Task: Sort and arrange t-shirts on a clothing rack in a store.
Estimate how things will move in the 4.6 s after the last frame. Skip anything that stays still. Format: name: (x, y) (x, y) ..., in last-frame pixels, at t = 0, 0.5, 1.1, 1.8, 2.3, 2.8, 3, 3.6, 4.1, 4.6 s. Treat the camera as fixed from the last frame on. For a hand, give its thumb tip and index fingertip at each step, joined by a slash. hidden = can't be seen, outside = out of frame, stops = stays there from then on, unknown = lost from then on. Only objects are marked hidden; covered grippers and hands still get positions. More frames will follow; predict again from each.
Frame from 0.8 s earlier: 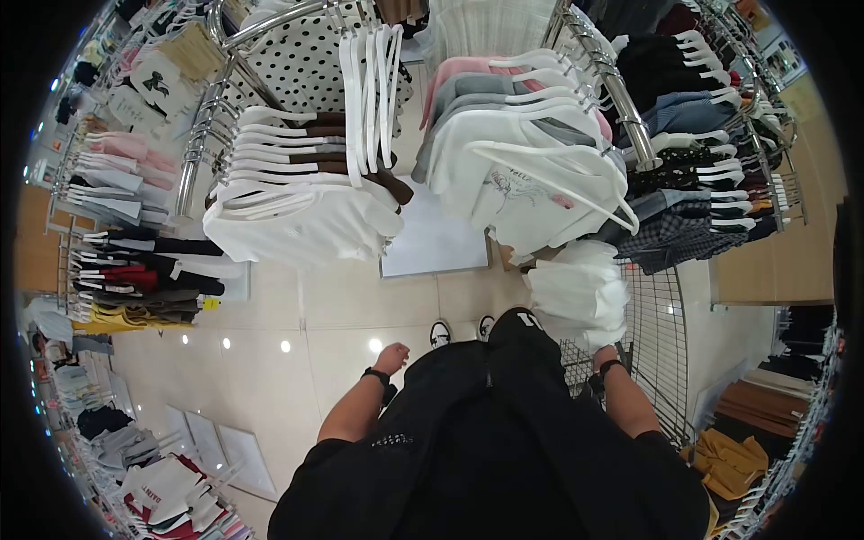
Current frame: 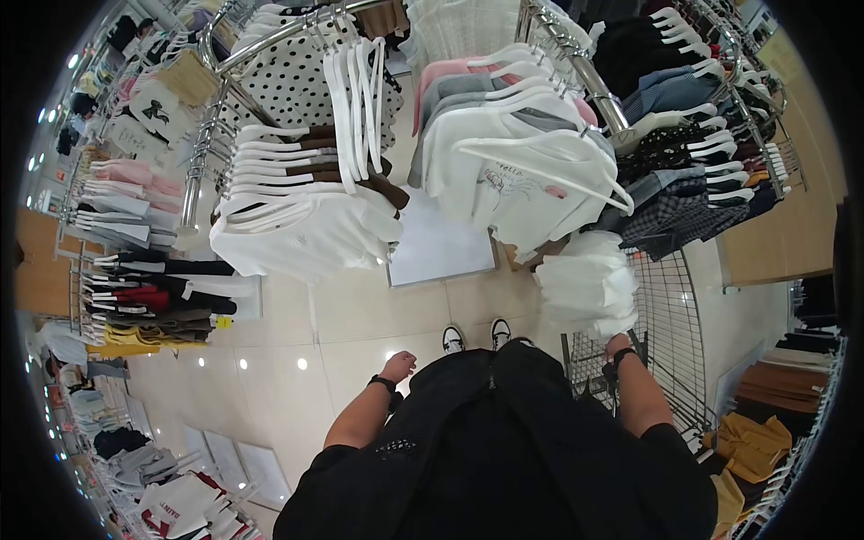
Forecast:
empty white plastic hanger: (544, 165) (544, 165) (544, 165) (545, 162) (507, 172) (489, 180) (489, 145) (444, 97) (410, 94) (404, 85)
left hand: (413, 355)/(416, 356) (410, 353)/(410, 352) (403, 351)/(407, 352) (403, 349)/(405, 352) (432, 325)/(431, 327) (443, 307)/(441, 310) (438, 309)/(437, 313) (395, 321)/(396, 322) (390, 344)/(389, 345) (412, 290)/(409, 294)
right hand: (609, 339)/(606, 339) (604, 341)/(605, 340) (608, 345)/(617, 336) (614, 202)/(618, 183) (581, 209)/(578, 208) (572, 236)/(561, 221) (548, 220)/(540, 196) (441, 159)/(448, 158) (390, 133)/(402, 133) (512, 192)/(509, 193)

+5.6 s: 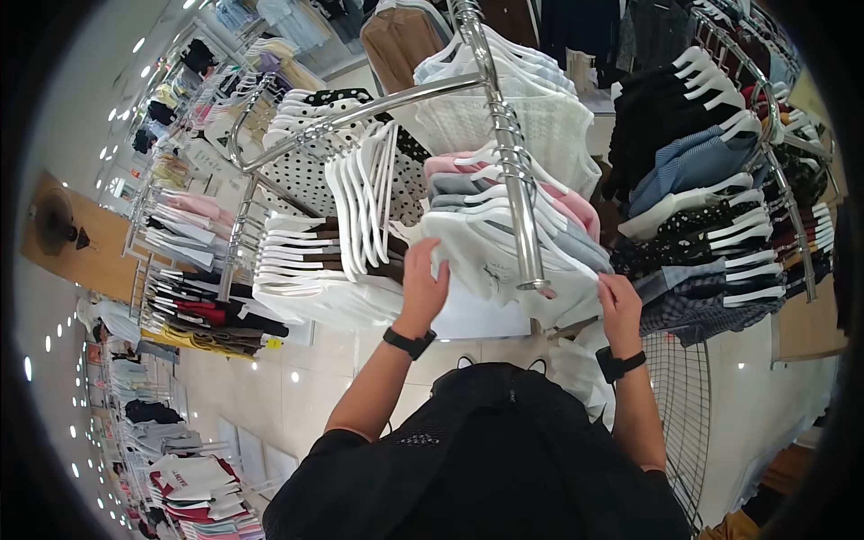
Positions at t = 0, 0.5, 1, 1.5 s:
white printed t-shirt: (510, 274) (521, 289) (515, 298) (487, 313)
left hand: (446, 260)/(438, 236) (444, 234)/(446, 224) (435, 259)/(434, 257) (422, 274)/(422, 273)
right hand: (601, 282)/(602, 275) (607, 289)/(609, 282) (608, 285)/(610, 283) (560, 312)/(564, 312)

